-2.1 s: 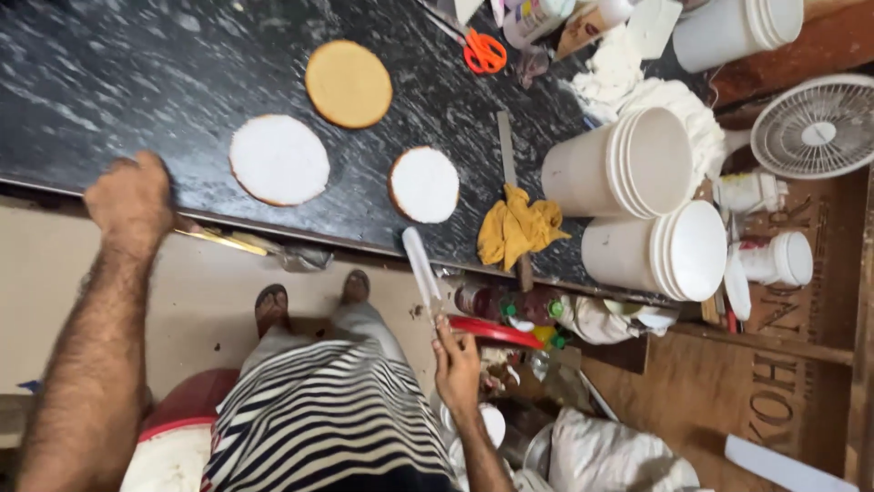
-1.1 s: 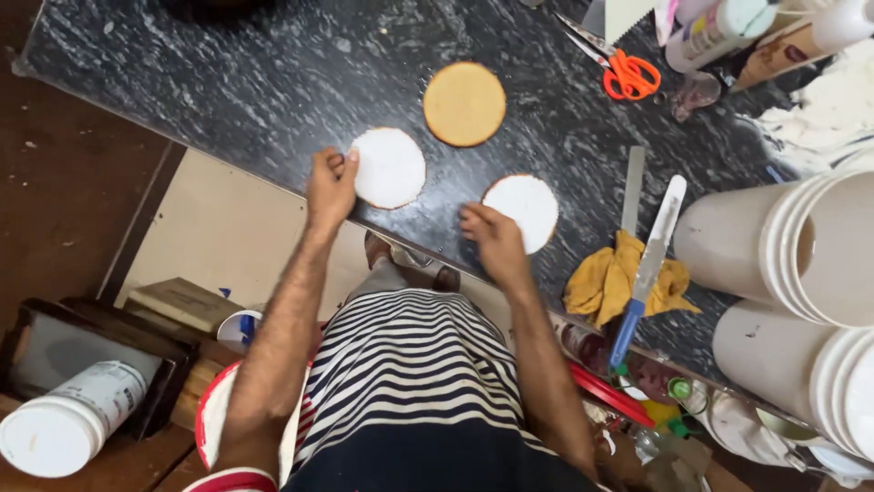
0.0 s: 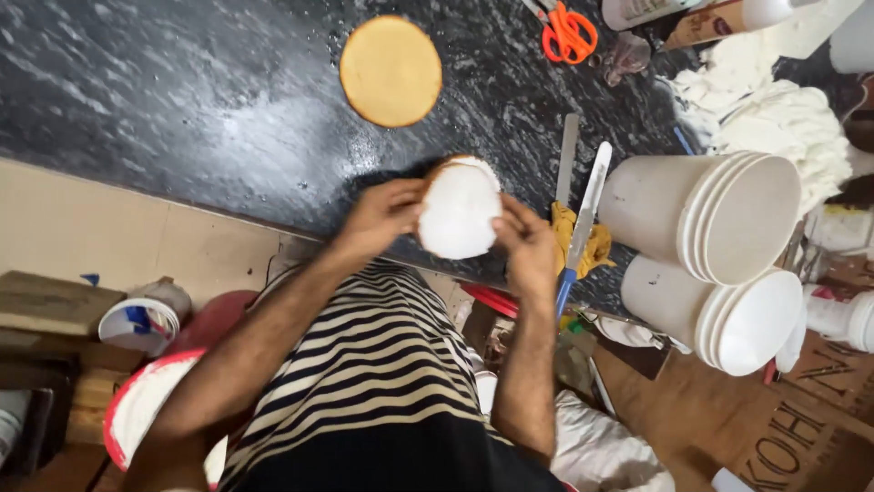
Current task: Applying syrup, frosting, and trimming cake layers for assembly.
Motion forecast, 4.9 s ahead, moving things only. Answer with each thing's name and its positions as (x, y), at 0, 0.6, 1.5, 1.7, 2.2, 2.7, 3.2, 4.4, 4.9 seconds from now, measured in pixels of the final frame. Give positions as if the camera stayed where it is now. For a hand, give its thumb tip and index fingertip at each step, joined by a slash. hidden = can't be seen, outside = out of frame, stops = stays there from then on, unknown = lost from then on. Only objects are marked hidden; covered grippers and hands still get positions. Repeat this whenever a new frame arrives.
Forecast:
white-frosted cake layer: (457, 212) (475, 206) (536, 223) (544, 240) (544, 240) (544, 240) (544, 240) hidden hidden
plain yellow cake layer: (391, 71) (391, 71) (391, 71) (423, 95) (488, 127) (522, 251) (504, 244) (498, 225) (518, 236)
left hand: (421, 207)/(423, 184) (445, 208)/(432, 185) (407, 140)/(356, 97) (410, 88)/(350, 54) (470, 132)/(459, 97) (514, 232)/(510, 220) (472, 243)/(471, 233) (477, 225)/(480, 182) (501, 254)/(515, 211)
right hand: (490, 221)/(498, 197) (513, 213)/(516, 198) (525, 233)/(525, 213) (538, 242)/(538, 226) (536, 244)/(542, 221) (535, 251)/(550, 223) (530, 233)/(541, 212) (524, 228)/(530, 204) (524, 278)/(536, 257)

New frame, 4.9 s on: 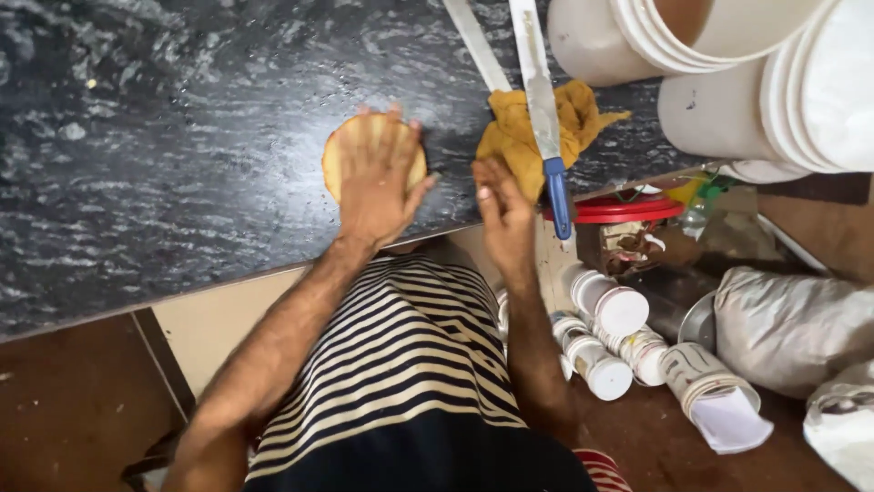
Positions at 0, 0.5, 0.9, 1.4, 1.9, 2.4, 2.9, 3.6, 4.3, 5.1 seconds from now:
blue-handled palette knife: (544, 116) (544, 116) (544, 116) (544, 116) (568, 84) outside outside stops
plain yellow cake layer: (373, 160) (405, 146) (448, 137) (413, 147) (385, 130) stops
yellow cloth: (544, 134) (544, 134) (544, 134) (544, 134) (544, 134) (544, 134) (544, 134) (415, 176) (267, 167) outside
long serrated knife: (492, 71) (492, 71) (492, 71) (492, 71) (492, 71) (492, 71) (492, 71) (554, 93) (156, 195) (203, 63)
left hand: (432, 176)/(418, 122) (399, 150)/(373, 94) (271, 183)/(262, 161) (327, 189)/(305, 164) (459, 199)/(431, 119) (448, 156)/(430, 107) (468, 158)/(433, 97) (376, 144)/(399, 135) (192, 193)/(172, 179) outside
right hand: (481, 187)/(488, 157) (437, 190)/(433, 149) (458, 107)/(414, 100) (461, 193)/(418, 160) (578, 160)/(600, 103) (809, 140)/(872, 89) (672, 132)/(717, 87) (559, 153)/(582, 116) (286, 239)/(294, 219) (257, 200)/(252, 151)

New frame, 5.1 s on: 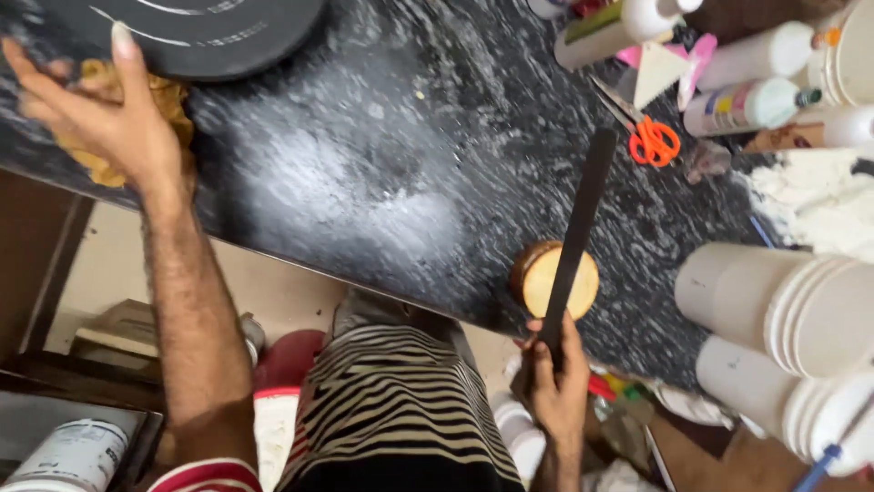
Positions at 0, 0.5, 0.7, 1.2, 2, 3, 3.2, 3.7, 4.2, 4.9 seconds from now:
plain yellow cake layer: (560, 283) (560, 283) (560, 283) (546, 312) (421, 214) (385, 180) (385, 180) (459, 276) (476, 291) (488, 283)
yellow cloth: (130, 123) (159, 180) stops
long serrated knife: (571, 257) (686, 332) (636, 346) (543, 365) (465, 296) (586, 349) (619, 341) (591, 318) (522, 345) (590, 364)
black cake turntable: (198, 16) (261, 51) (351, 144) (375, 214) (375, 214) (371, 187) (404, 200) (477, 294) stops
left hand: (122, 46)/(41, 39) (289, 154)/(259, 139) (370, 239)/(333, 210) (547, 326)/(510, 294) (404, 253)/(376, 227) (298, 236)/(271, 217) (343, 252)/(311, 230) (471, 320)/(444, 287) (480, 334)/(470, 296) (560, 379)/(589, 332)
right hand: (536, 344)/(546, 309) (600, 370)/(622, 350) (597, 383)/(611, 367) (551, 403)/(562, 380) (490, 357)/(490, 319) (588, 404)/(594, 366) (610, 399)/(612, 365) (565, 369)/(571, 357) (527, 414)/(532, 388) (587, 436)/(596, 409)

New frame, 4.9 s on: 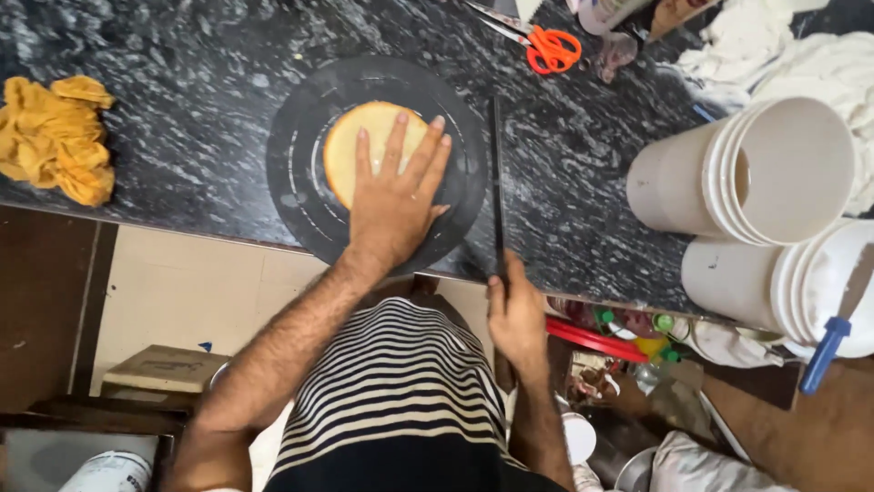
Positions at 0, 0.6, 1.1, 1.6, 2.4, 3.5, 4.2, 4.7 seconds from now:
long serrated knife: (498, 212) (448, 214) (444, 197) (490, 173) (440, 176) (446, 173) (443, 192) (454, 193)
left hand: (445, 215)/(444, 138) (437, 211)/(428, 135) (422, 189)/(428, 136) (449, 214)/(436, 128) (430, 179)/(427, 135) (429, 175)/(429, 129) (428, 191)/(435, 134) (435, 178)/(435, 129)
right hand: (498, 280)/(507, 252) (459, 301)/(465, 274) (451, 274)/(457, 253) (484, 266)/(487, 259) (456, 257)/(458, 245) (458, 269)/(463, 250) (461, 278)/(466, 255) (473, 292)/(475, 275)

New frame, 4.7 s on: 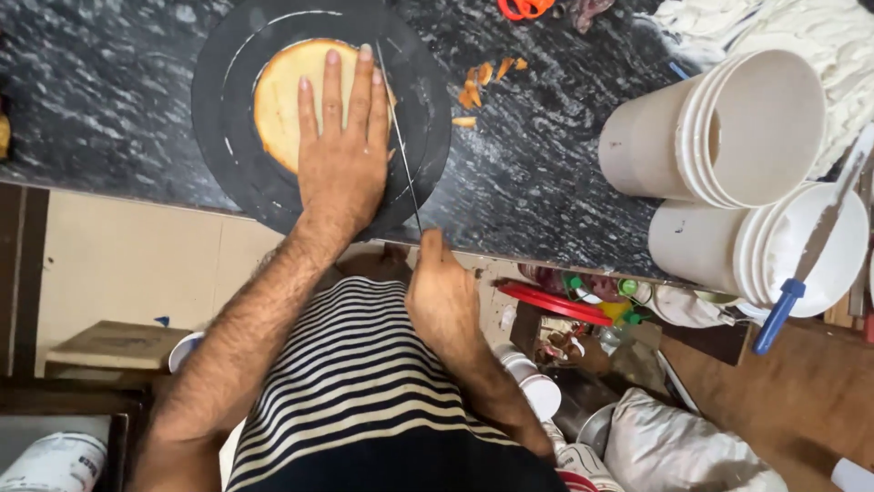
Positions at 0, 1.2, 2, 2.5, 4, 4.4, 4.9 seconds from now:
long serrated knife: (402, 150) (421, 135) (384, 102) (395, 168) (402, 163) (406, 156) (384, 91)
left hand: (379, 133)/(372, 74) (390, 160)/(376, 77) (372, 137)/(371, 77) (370, 154)/(372, 86) (378, 150)/(373, 81) (372, 125)/(366, 73) (375, 133)/(371, 71)
right hand: (425, 260)/(427, 243) (438, 235)/(441, 223) (411, 207)/(413, 186) (413, 253)/(416, 228) (431, 261)/(436, 235) (426, 268)/(429, 247) (405, 201)/(408, 180)

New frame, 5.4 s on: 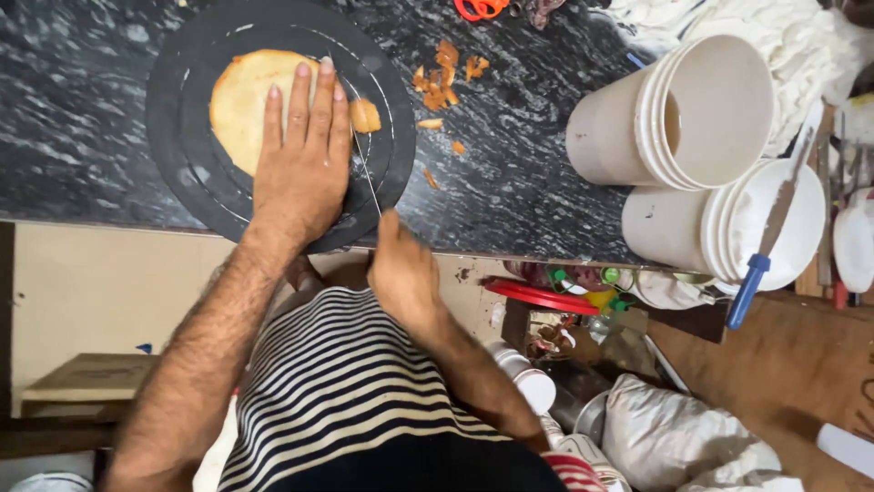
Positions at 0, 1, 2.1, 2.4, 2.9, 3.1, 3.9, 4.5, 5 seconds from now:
plain yellow cake layer: (279, 116) (293, 115) (292, 122) (295, 127) (292, 112) (303, 120) (291, 124) (302, 123) (293, 118)
long serrated knife: (363, 161) (365, 145) (365, 148) (362, 132) (374, 165) (412, 130) (364, 146) (414, 128) (357, 102)
black cake turntable: (280, 123) (280, 123) (284, 130) (289, 127) (289, 127) (303, 129) (285, 135) (298, 131) (292, 126)
left hand: (339, 148)/(337, 89) (347, 139)/(338, 82) (345, 142)/(336, 86) (346, 147)/(338, 92) (343, 146)/(345, 85) (374, 174)/(351, 83) (338, 152)/(336, 91) (380, 166)/(350, 83) (348, 142)/(341, 85)
right hand: (389, 248)/(393, 216) (388, 244)/(392, 213) (393, 254)/(396, 221) (389, 222)/(390, 202) (401, 262)/(402, 234) (420, 241)/(429, 214) (385, 243)/(388, 213) (426, 232)/(434, 209) (386, 200)/(386, 180)

